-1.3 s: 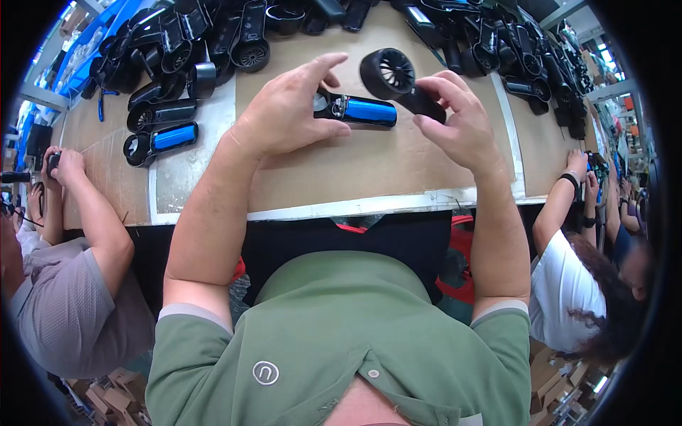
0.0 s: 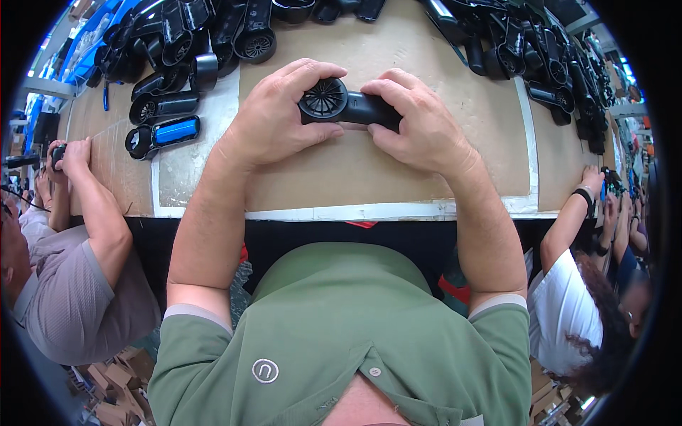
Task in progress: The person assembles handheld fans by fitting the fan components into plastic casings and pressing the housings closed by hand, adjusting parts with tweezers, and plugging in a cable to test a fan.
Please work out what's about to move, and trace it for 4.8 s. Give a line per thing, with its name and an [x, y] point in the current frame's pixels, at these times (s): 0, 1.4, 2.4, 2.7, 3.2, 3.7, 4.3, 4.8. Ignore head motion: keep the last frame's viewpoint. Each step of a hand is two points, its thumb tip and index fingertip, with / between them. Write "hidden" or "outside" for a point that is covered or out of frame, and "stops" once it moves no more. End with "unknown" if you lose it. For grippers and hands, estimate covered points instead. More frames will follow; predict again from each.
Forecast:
left hand: [331, 131]/[345, 75] [328, 115]/[340, 83] [330, 124]/[340, 84] [330, 130]/[336, 85] [332, 125]/[336, 84] [334, 119]/[336, 84] [327, 132]/[339, 91] [363, 64]/[340, 85]
right hand: [382, 125]/[366, 92] [354, 125]/[355, 88] [357, 119]/[363, 95] [363, 116]/[370, 102] [370, 113]/[375, 103] [375, 122]/[362, 90] [369, 122]/[370, 110] [372, 115]/[374, 109]

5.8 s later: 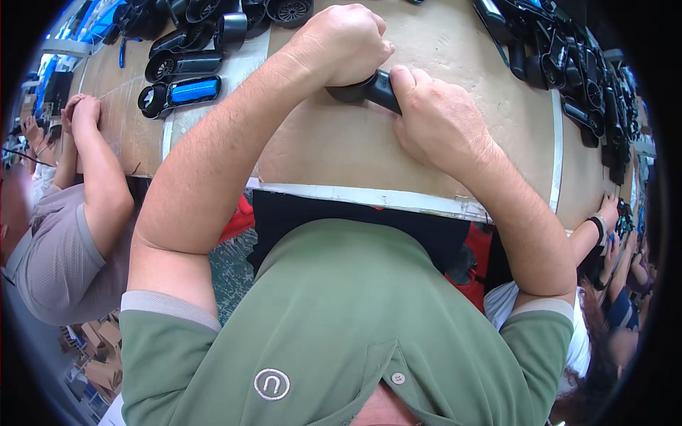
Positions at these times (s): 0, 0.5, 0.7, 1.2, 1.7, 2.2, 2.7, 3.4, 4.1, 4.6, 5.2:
black fan cover with grille: [380, 89] [390, 91] [395, 91] [391, 101] [394, 97] [395, 95] [395, 95] [395, 94] [396, 97] [395, 94] [387, 89]
teal tweezers: hidden hidden hidden hidden [453, 41] [497, 67] [493, 72] [452, 65] [447, 64] [494, 54] [445, 49]
left hand: [374, 46]/[358, 49] [387, 49]/[367, 58] [389, 50]/[368, 56] [376, 59]/[365, 69] [378, 58]/[373, 69] [378, 57]/[365, 66] [379, 57]/[371, 67] [381, 57]/[372, 67] [383, 63]/[372, 68] [381, 59]/[370, 66] [382, 61]/[378, 66]
right hand: [406, 100]/[410, 98] [391, 112]/[400, 76] [392, 115]/[398, 75] [484, 53]/[489, 56] [473, 57]/[475, 62] [498, 68]/[489, 51] [462, 71]/[462, 64] [412, 77]/[411, 74] [407, 76]/[408, 75] [457, 59]/[459, 53] [398, 102]/[412, 93]

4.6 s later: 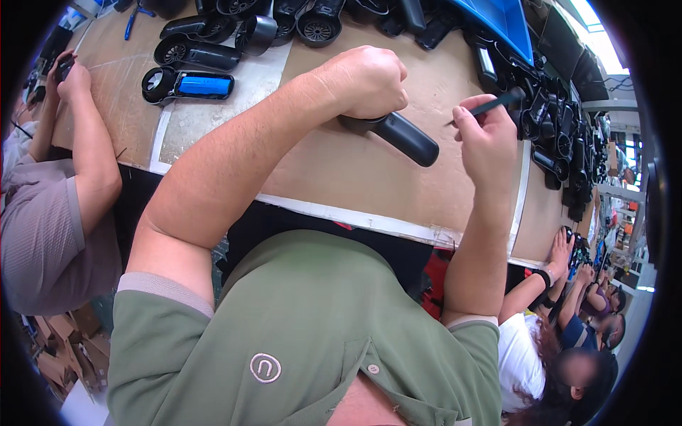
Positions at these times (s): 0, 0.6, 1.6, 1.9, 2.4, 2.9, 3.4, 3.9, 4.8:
black fan cover with grille: [391, 128] [384, 122] [383, 122] [384, 119] [383, 123] [382, 119] [387, 119] [388, 118] [380, 138]
teal tweezers: [485, 108] [442, 97] stops
left hand: [386, 94]/[374, 99] [386, 97]/[379, 100] [389, 96]/[379, 98] [389, 93]/[377, 96] [391, 96]/[376, 89] [362, 131]/[384, 91] [363, 129]/[386, 90] [364, 127]/[385, 88] [350, 146]/[383, 104]
right hand: [452, 107]/[455, 102] [391, 136]/[405, 129] [405, 130]/[410, 130] [406, 131]/[409, 131] [406, 135]/[409, 132] [400, 134]/[408, 125] [407, 142]/[416, 133] [412, 142]/[417, 133] [399, 165]/[393, 179]

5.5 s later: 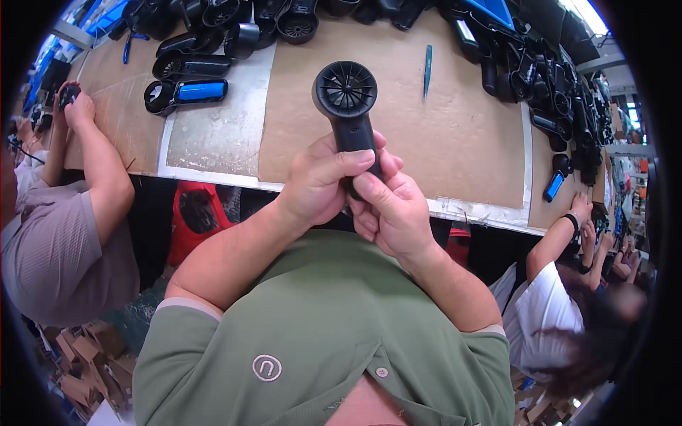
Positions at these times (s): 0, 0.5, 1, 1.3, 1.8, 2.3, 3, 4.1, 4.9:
black fan cover with grille: [351, 122] [343, 115] [346, 117] [352, 114] [354, 116] [356, 117] [357, 117] [359, 104] [391, 96]
fan body with blue battery: [341, 126] [332, 118] [335, 117] [338, 114] [339, 116] [340, 117] [343, 118] [348, 109] [368, 126]
teal tweezers: [427, 71] [427, 71] [440, 77] [457, 121] [426, 132] [426, 133] [423, 134] [461, 100] [461, 100]
left hand: [366, 155]/[379, 141] [359, 148]/[368, 135] [362, 142]/[370, 128] [370, 145]/[374, 128] [374, 145]/[376, 132] [377, 146]/[379, 131] [374, 144]/[377, 128] [369, 124]/[382, 111] [380, 163]/[390, 128]
right hand: [361, 176]/[355, 185] [433, 86]/[442, 104] [430, 88]/[431, 92] [423, 120]/[428, 109] [390, 129]/[400, 114] [386, 128]/[393, 119] [383, 131]/[386, 121] [373, 170]/[393, 130] [412, 160]/[419, 136]

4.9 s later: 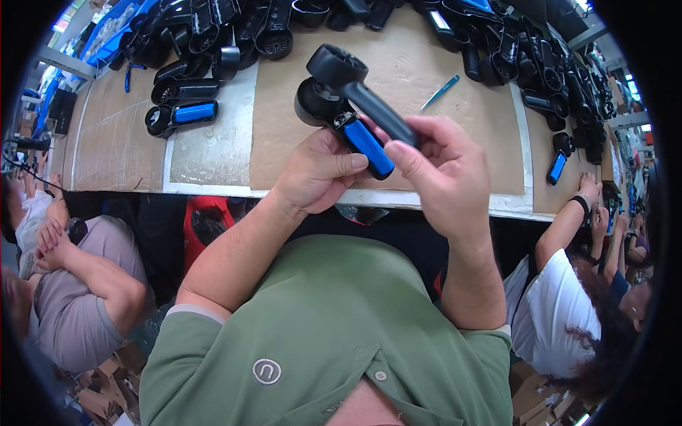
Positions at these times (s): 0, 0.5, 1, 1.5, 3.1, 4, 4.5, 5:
black fan cover with grille: [362, 96] [393, 86] stops
fan body with blue battery: [347, 128] [341, 128] [337, 128] [333, 130] [329, 138] [332, 130] stops
left hand: [362, 162]/[370, 128] [359, 166]/[369, 118] [346, 181]/[359, 142] [319, 152]/[312, 102] [321, 161]/[320, 120] [329, 147]/[329, 120] [325, 152]/[329, 119] [322, 152]/[325, 110]
right hand: [389, 154]/[396, 130] [407, 128]/[425, 108] [371, 159]/[372, 124] [377, 148]/[367, 112] [341, 149]/[331, 132] [360, 134]/[348, 118] [341, 142]/[332, 123] [340, 142]/[329, 121]

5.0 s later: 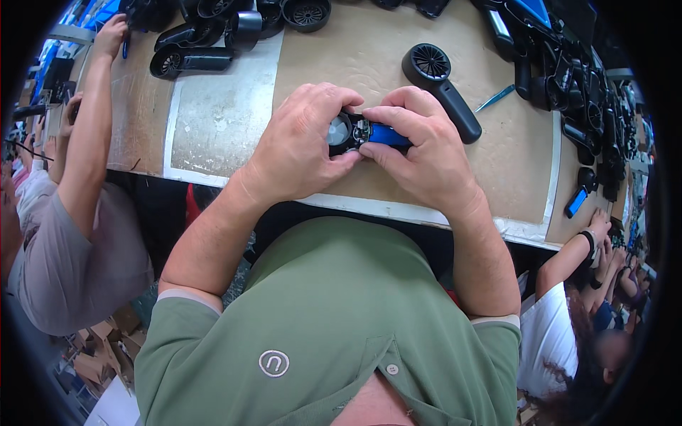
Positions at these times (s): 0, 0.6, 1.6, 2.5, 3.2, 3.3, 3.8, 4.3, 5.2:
right hand: [373, 143]/[365, 118] [375, 141]/[367, 116] [375, 152]/[368, 119] [450, 120]/[459, 91] [385, 151]/[384, 132] [383, 151]/[378, 130] [388, 147]/[382, 128] [382, 149]/[372, 132] [381, 153]/[369, 132]

